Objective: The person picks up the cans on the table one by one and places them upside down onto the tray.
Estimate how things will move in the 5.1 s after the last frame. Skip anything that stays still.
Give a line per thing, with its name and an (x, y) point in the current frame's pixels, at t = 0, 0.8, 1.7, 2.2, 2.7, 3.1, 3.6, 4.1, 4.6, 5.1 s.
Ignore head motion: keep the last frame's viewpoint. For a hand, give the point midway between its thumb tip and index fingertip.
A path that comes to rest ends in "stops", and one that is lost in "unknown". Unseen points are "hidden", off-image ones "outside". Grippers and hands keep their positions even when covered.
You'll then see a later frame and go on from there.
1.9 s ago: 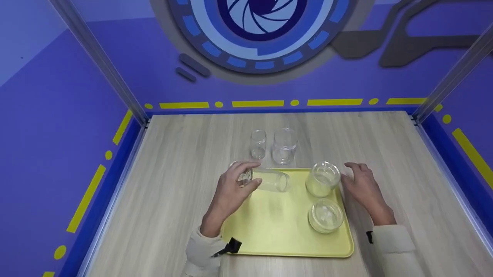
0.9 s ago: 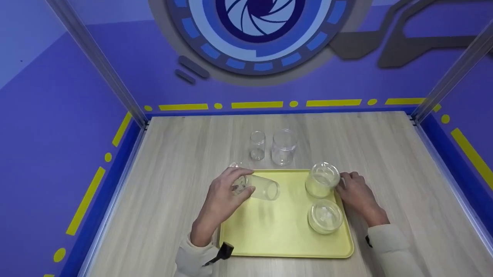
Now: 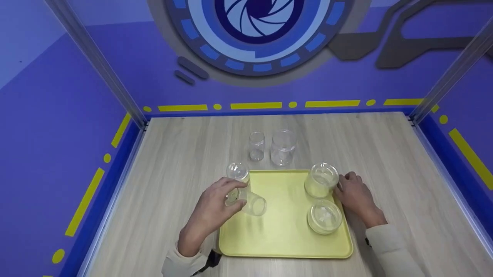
small clear plastic can: (247, 202) (242, 211) (239, 214) stops
left hand: (248, 196) (246, 205) (244, 209) (246, 210) (250, 213) (251, 215) (255, 211) (261, 204) (269, 191) (273, 177)

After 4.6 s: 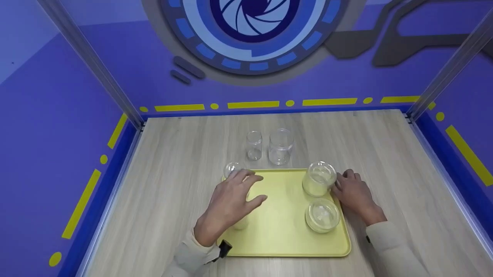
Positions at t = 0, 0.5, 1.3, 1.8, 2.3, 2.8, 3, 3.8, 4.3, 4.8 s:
left hand: (266, 190) (270, 176) (267, 154) (268, 146) (266, 139) (261, 132) (261, 129) (260, 122) (261, 127) (263, 134)

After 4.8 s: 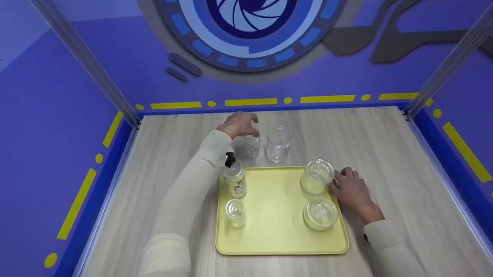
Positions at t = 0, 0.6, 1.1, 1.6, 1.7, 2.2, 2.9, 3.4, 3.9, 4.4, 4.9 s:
tall slim clear plastic can: (252, 144) (252, 144) (252, 144) (252, 144) (252, 143) (252, 144) (252, 143) (251, 138) (249, 134) (248, 131) (248, 129)
left hand: (261, 132) (262, 138) (261, 138) (261, 140) (261, 140) (260, 140) (259, 138) (259, 132) (257, 129) (253, 127) (248, 124)

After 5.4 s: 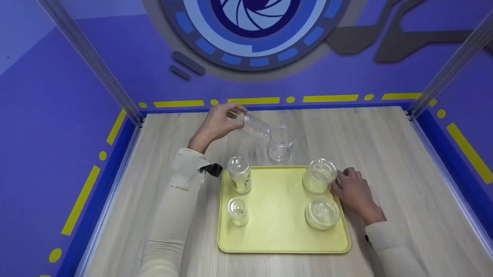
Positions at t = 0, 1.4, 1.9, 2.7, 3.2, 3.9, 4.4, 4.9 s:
tall slim clear plastic can: (253, 126) (259, 130) (262, 133) (264, 141) (262, 144) (263, 145) (265, 148) (267, 150)
left hand: (248, 122) (242, 129) (244, 132) (244, 142) (243, 144) (243, 146) (245, 148) (247, 149)
right hand: (336, 180) (336, 181) (336, 180) (336, 180) (338, 179) (346, 169) (349, 160) (342, 154)

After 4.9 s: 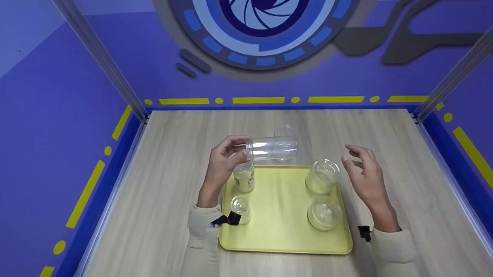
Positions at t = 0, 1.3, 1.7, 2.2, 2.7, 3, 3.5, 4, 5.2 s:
tall slim clear plastic can: (272, 149) (278, 154) (282, 155) (283, 155) (287, 155) (290, 155) (293, 156) (295, 156) (297, 164)
left hand: (252, 148) (258, 153) (261, 154) (262, 155) (249, 152) (234, 149) (225, 153) (227, 165) (231, 178)
right hand: (347, 155) (304, 153) (303, 155) (305, 156) (308, 156) (312, 156) (315, 156) (318, 158) (313, 163)

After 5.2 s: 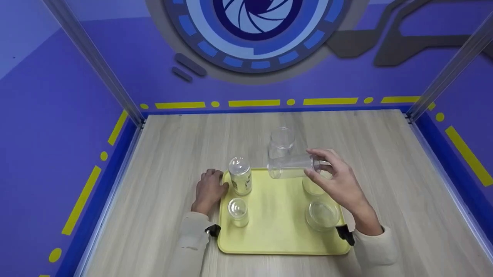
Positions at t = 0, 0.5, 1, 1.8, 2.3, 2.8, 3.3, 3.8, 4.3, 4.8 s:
tall slim clear plastic can: (293, 165) (293, 171) (291, 178) (283, 194) (280, 202) (279, 204) stops
right hand: (309, 164) (303, 169) (294, 175) (283, 190) (280, 196) (278, 199) (278, 202) stops

